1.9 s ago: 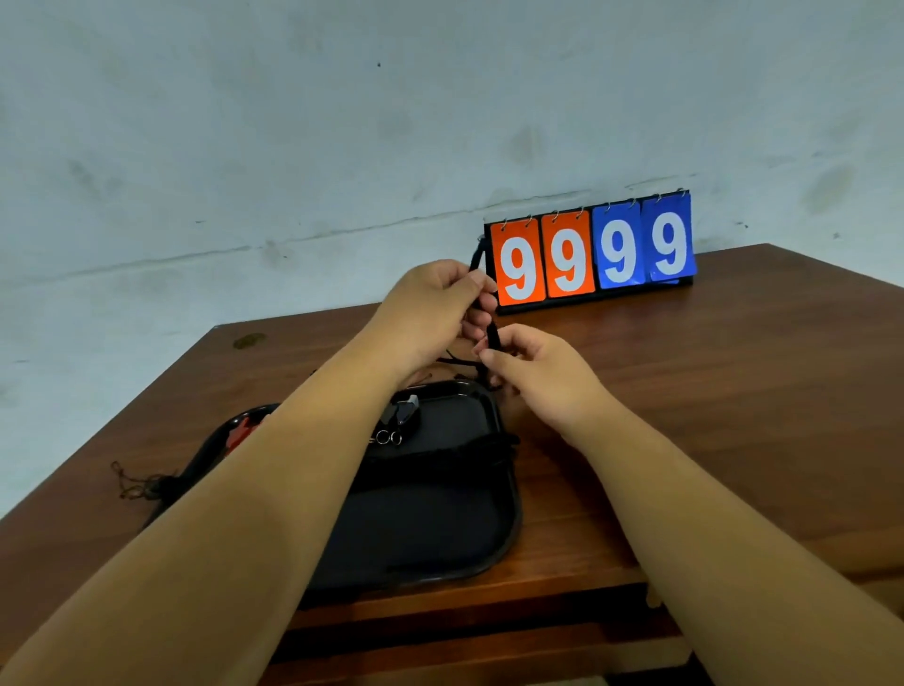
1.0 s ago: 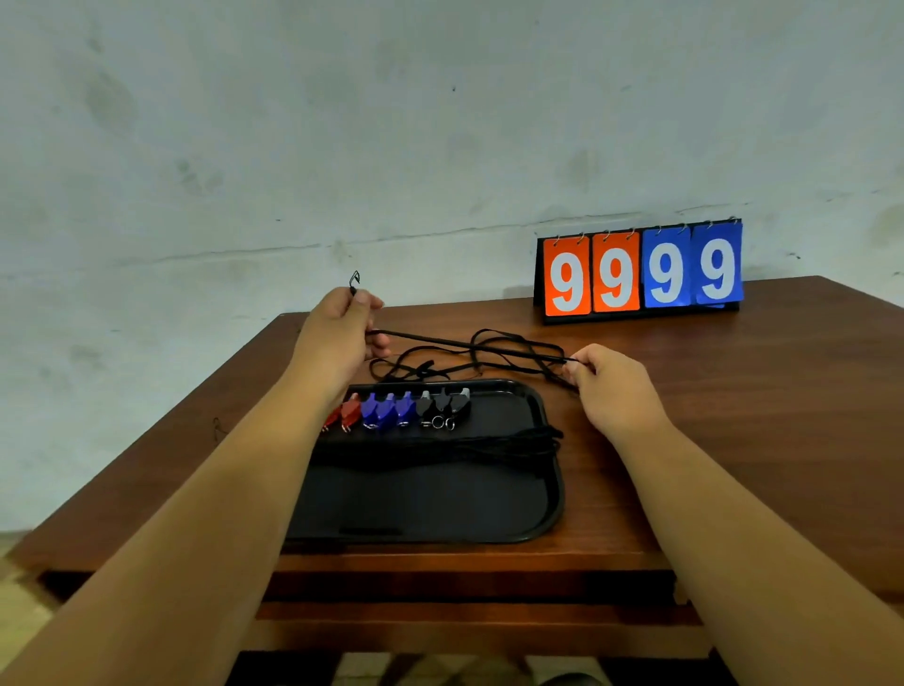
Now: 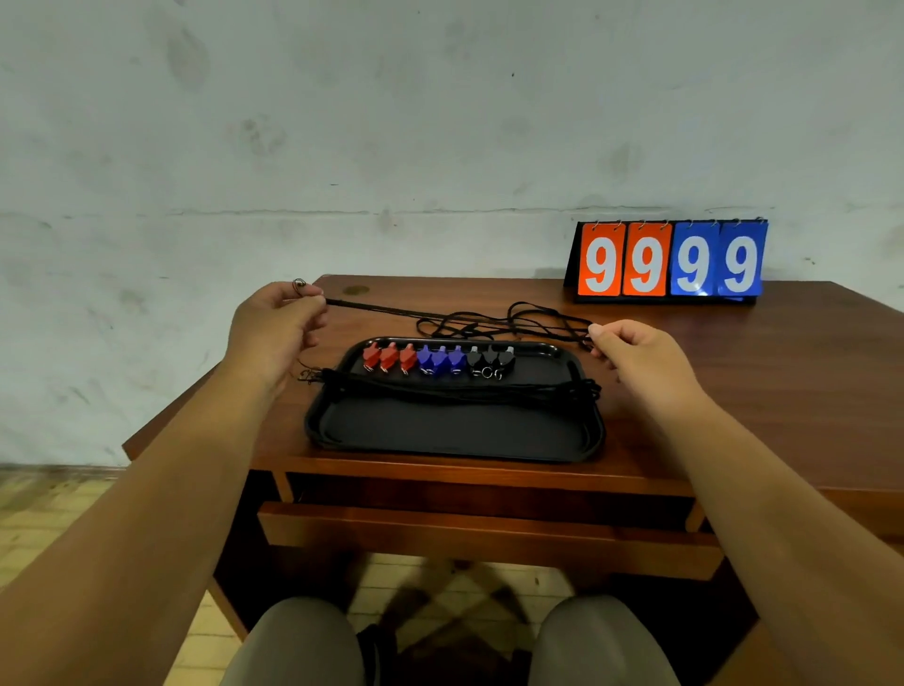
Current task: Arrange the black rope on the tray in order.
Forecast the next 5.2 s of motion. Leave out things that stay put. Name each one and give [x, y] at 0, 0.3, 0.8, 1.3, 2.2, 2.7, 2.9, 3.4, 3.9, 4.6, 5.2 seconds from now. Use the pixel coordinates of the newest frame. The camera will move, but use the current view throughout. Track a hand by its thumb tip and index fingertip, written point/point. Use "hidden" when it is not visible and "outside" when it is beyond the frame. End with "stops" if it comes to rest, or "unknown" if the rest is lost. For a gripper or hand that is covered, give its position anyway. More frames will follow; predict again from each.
black lanyard rope: [455, 320] [453, 347] [451, 369] [447, 380] hidden hidden hidden hidden hidden hidden hidden
black lanyard rope: hidden hidden hidden hidden hidden [563, 323] [563, 323] [613, 330] [624, 310] [643, 300] [547, 290]
left hand: [320, 303]/[320, 293] [317, 332]/[322, 325] [314, 347]/[317, 346] [309, 355]/[319, 353] [290, 355]/[295, 339] [458, 335]/[464, 322] [516, 326]/[527, 326] [577, 338]/[581, 329] [599, 290]/[612, 301] [548, 263]/[556, 262] [412, 268]/[419, 265]
right hand: [597, 325]/[587, 346] [596, 344]/[595, 360] [588, 361]/[587, 378] [586, 368]/[586, 382] [599, 356]/[588, 367] [618, 334]/[601, 335] [632, 314]/[619, 317] [606, 349]/[607, 351] [610, 325]/[612, 318] [615, 330]/[611, 336] [623, 332]/[619, 338]

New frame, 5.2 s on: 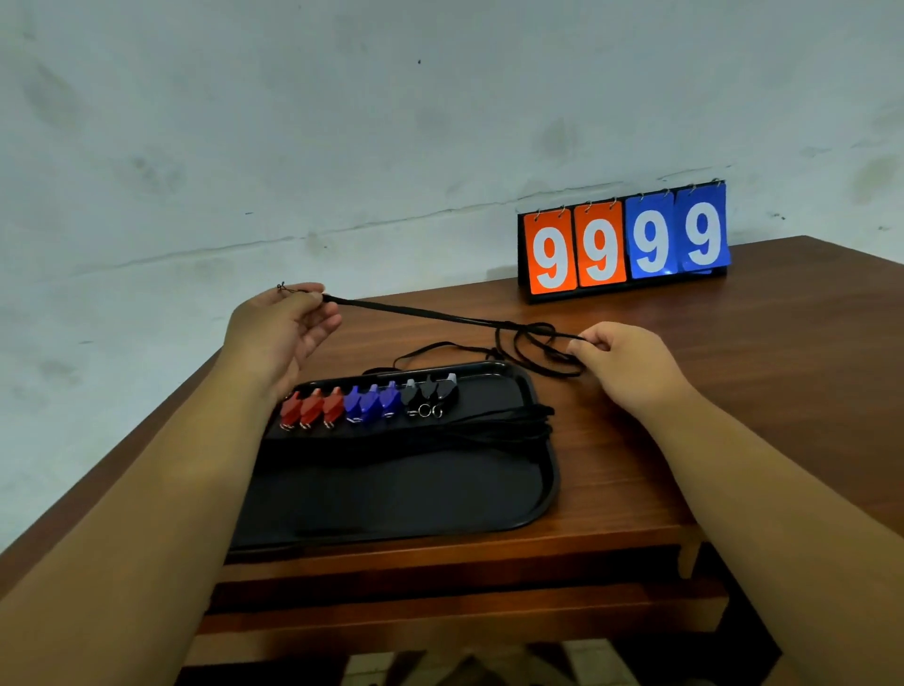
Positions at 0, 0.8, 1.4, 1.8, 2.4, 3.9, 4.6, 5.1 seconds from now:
black lanyard rope: [452, 317] [295, 393] [237, 390] [185, 353] [278, 449] hidden hidden hidden
left hand: [316, 303]/[324, 298] [257, 312]/[267, 305] [230, 280]/[242, 266] [158, 276]/[167, 261] [201, 421]/[205, 420] [152, 445]/[174, 417] [369, 370]/[388, 364] [511, 339]/[526, 346]
right hand: [575, 338]/[573, 345] [527, 341]/[545, 297] [367, 384]/[369, 390] [416, 370]/[421, 383] [510, 378]/[502, 392] [545, 372]/[532, 389] [595, 340]/[580, 341] [559, 373]/[565, 369]

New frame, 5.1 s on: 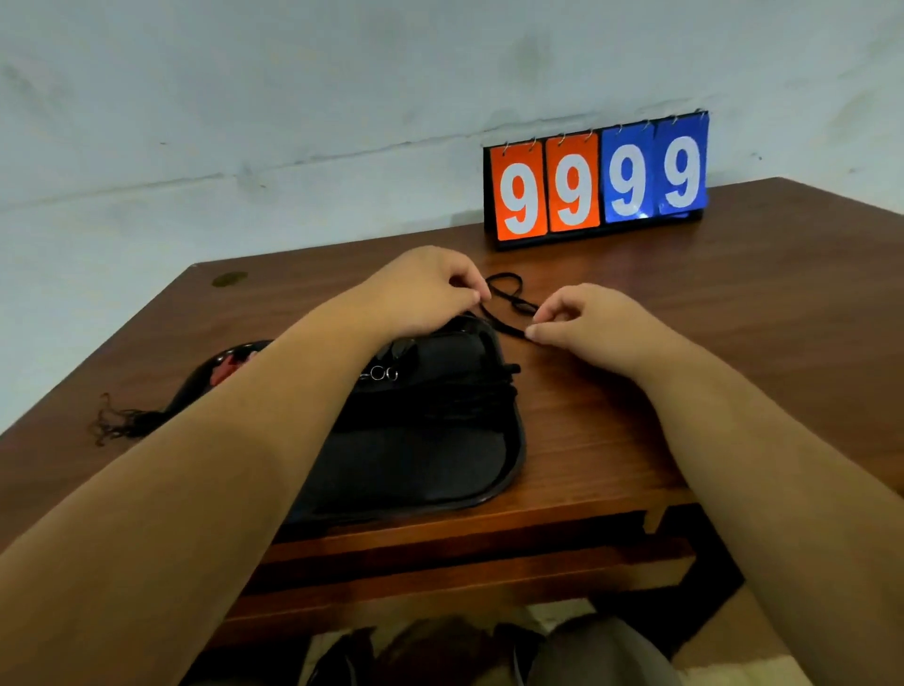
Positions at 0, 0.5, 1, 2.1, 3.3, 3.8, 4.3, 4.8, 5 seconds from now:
black lanyard rope: [506, 304] [549, 308] [536, 298] [425, 265] [271, 395] [276, 421] [274, 430] hidden hidden
left hand: [474, 290]/[490, 298] [535, 310]/[536, 305] [548, 242]/[551, 238] [298, 226]/[300, 219] [116, 390]/[121, 386] [117, 401]/[130, 404] [91, 402]/[97, 386] [132, 357]/[153, 337] [259, 318]/[280, 305]
right hand: [527, 328]/[533, 323] [550, 286]/[545, 302] [525, 300]/[508, 286] [538, 299]/[531, 306] [489, 344]/[481, 343] [481, 367]/[475, 366] [480, 359]/[478, 364] [503, 291]/[496, 294] [497, 273]/[490, 279]

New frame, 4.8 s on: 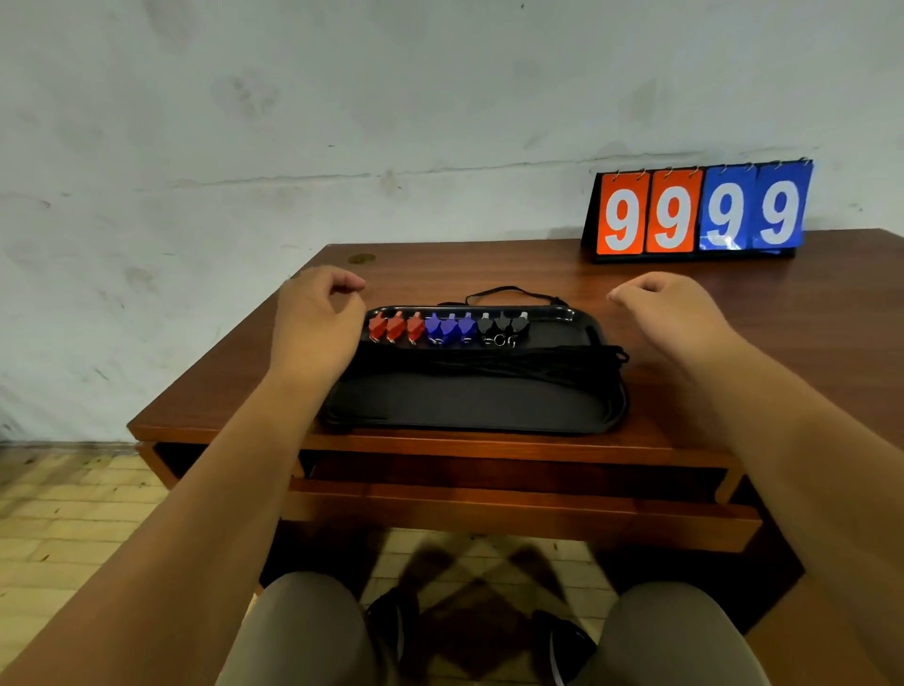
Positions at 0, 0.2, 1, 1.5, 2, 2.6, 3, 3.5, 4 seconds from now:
black lanyard rope: [506, 289] [506, 289] [559, 308] [601, 294] [595, 262] [571, 267] [556, 268] [532, 283] [504, 286]
left hand: [349, 292]/[364, 281] [435, 278]/[452, 271] [554, 299]/[560, 299] [602, 262]/[604, 256] [520, 267]/[528, 267] [460, 241]/[470, 243] [435, 262]/[437, 257] [395, 279]/[407, 273] [350, 264]/[359, 274]
right hand: [618, 286]/[609, 288] [611, 273]/[602, 278] [617, 283]/[610, 289] [623, 262]/[612, 266] [693, 254]/[681, 254] [704, 260]/[698, 260] [700, 262]/[686, 264] [680, 281]/[666, 279] [662, 294]/[656, 287]

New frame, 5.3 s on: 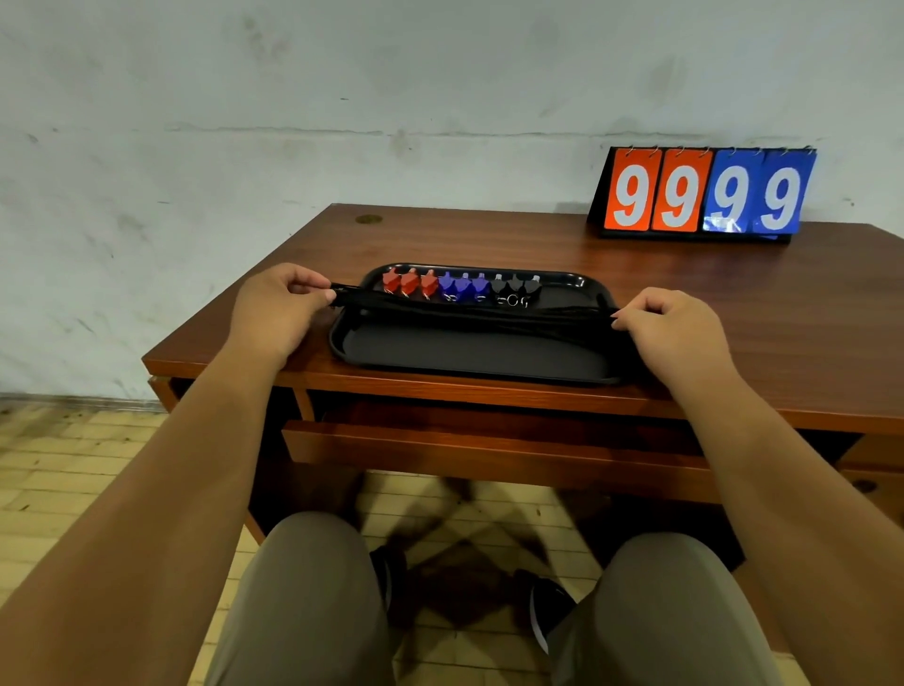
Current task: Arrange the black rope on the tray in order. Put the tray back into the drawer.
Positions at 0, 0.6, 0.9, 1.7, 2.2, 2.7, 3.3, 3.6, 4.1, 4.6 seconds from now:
black tray with whistles: [477, 324] [477, 324] [477, 324] [477, 324] [477, 324] [477, 324] [477, 324] [484, 324] [481, 338] [486, 393]
wooden sliding drawer: [508, 461] [508, 461] [508, 461] [510, 495] [513, 568] [517, 614] stops
left hand: [331, 291]/[328, 285] [304, 291]/[305, 277] [313, 357]/[323, 346] [386, 501]/[402, 458] [365, 576]/[385, 530] [366, 577]/[380, 576] [351, 376]/[353, 362] [344, 328]/[338, 342] [332, 363]/[341, 358] [285, 402]/[302, 399]
right hand: [622, 317]/[615, 329] [648, 298]/[629, 297] [700, 318]/[679, 306] [559, 525]/[545, 477] [581, 577]/[551, 549] [586, 612]/[555, 592] [631, 395]/[626, 371] [629, 359]/[657, 335] [641, 387]/[671, 348] [665, 444]/[650, 429]

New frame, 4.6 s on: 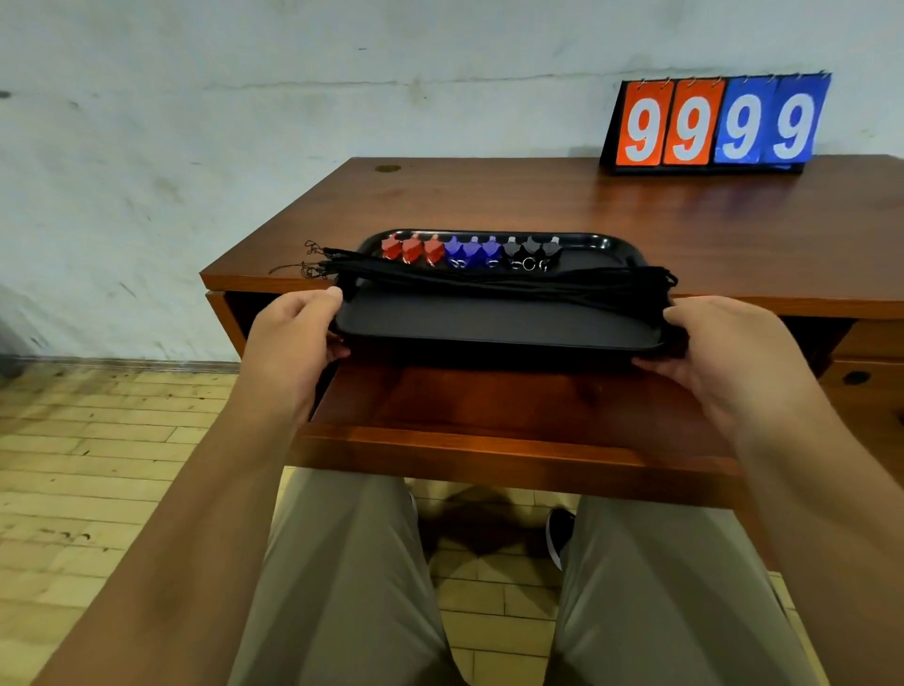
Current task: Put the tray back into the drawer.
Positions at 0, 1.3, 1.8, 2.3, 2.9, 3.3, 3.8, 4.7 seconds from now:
black tray with whistles: [503, 293] [483, 385] [485, 378] [489, 375] [503, 371] [507, 372] [509, 364] hidden
wooden sliding drawer: [525, 464] [525, 464] [525, 464] [525, 464] [525, 464] [531, 458] [532, 434] [526, 354]
left hand: [330, 290]/[343, 293] [325, 377]/[318, 362] [345, 377]/[326, 354] [352, 371]/[337, 368] [391, 365]/[367, 335] [387, 393]/[375, 372] [398, 424]/[401, 414] [428, 421]/[424, 358]
right hand: [664, 320]/[650, 306] [651, 422]/[647, 429] [639, 395]/[633, 390] [644, 394]/[647, 372] [666, 404]/[663, 408] [637, 409]/[643, 375] [589, 439]/[569, 408] [551, 418]/[567, 350]

